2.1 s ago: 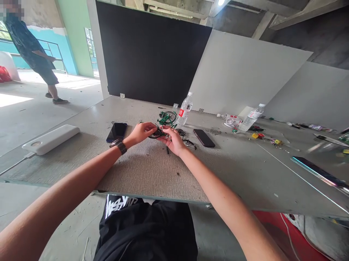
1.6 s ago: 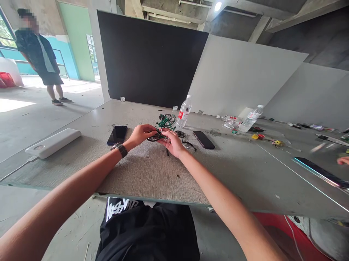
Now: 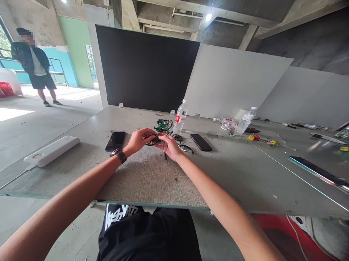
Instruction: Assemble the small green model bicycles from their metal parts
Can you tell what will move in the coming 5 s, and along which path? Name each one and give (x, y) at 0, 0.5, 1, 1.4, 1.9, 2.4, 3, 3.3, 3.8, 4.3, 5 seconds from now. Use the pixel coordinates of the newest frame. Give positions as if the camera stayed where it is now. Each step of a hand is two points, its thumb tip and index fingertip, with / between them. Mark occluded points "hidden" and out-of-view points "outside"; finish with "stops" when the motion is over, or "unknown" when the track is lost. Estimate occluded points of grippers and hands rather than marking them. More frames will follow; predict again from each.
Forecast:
right hand: (159, 136)/(159, 135) (160, 136)/(160, 134) (158, 137)/(158, 135) (158, 137)/(158, 135) (158, 138)/(158, 135) (161, 135)/(160, 133) (163, 133)/(162, 134) (163, 132)/(162, 134) (164, 130)/(163, 134) (167, 127)/(162, 133) (166, 127)/(162, 134)

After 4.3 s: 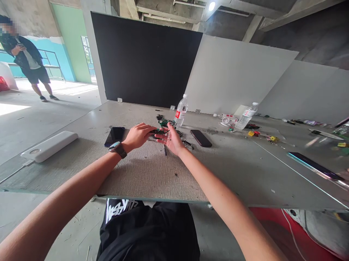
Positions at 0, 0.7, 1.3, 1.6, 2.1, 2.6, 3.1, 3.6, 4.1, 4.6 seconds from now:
small green model bicycle: (162, 129) (161, 130) (161, 130) (160, 130) (160, 129) (159, 128) (156, 124) (154, 121) (156, 121) (157, 121)
left hand: (152, 132)/(157, 130) (153, 135)/(155, 132) (153, 134)/(155, 131) (154, 135)/(155, 131) (154, 132)/(156, 129) (154, 133)/(157, 129) (154, 126)/(153, 123) (151, 122)/(149, 124) stops
right hand: (167, 122)/(163, 129) (167, 123)/(162, 129) (167, 123)/(161, 129) (167, 123)/(161, 130) (169, 121)/(161, 129) (170, 121)/(162, 128) (177, 118)/(166, 125) (164, 127)/(167, 131) (165, 127)/(171, 126) (166, 126)/(171, 126)

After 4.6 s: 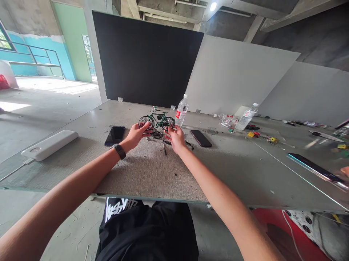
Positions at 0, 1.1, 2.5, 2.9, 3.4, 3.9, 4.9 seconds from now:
left hand: (150, 122)/(151, 126) (150, 121)/(151, 125) (148, 119)/(149, 123) (145, 116)/(148, 123) (147, 123)/(148, 125) (147, 119)/(148, 123) (147, 123)/(146, 123)

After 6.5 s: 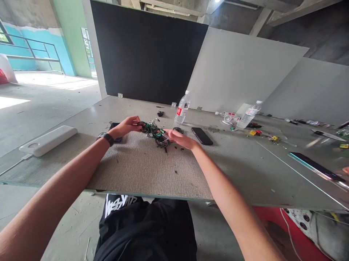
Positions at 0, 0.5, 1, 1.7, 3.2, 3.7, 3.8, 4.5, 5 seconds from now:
right hand: (165, 134)/(162, 132) (149, 128)/(153, 126) (147, 128)/(150, 131) (148, 132)/(151, 128) (149, 132)/(151, 126) (150, 132)/(152, 127) (150, 132)/(153, 127) (156, 116)/(156, 120) (155, 137)/(153, 129)

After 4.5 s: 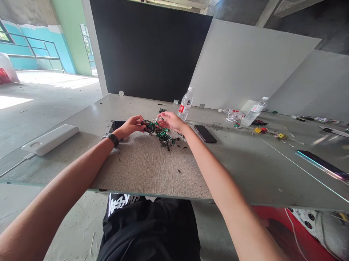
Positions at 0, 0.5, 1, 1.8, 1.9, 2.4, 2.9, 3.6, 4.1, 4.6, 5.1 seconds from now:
left hand: (147, 126)/(143, 124) (148, 127)/(144, 125) (150, 127)/(146, 124) (150, 125)/(144, 122) (150, 125)/(145, 122) (151, 125)/(145, 121) (150, 123)/(144, 120) (153, 124)/(148, 122) (153, 126)/(155, 125) (155, 127)/(158, 123) (156, 127)/(160, 122)
right hand: (158, 114)/(158, 118) (158, 136)/(156, 127) (161, 137)/(156, 129) (157, 134)/(160, 130) (157, 133)/(161, 131) (155, 132)/(161, 131) (154, 128)/(162, 129) (161, 124)/(159, 122) (166, 124)/(162, 117) (165, 125)/(160, 121) (164, 125)/(160, 120)

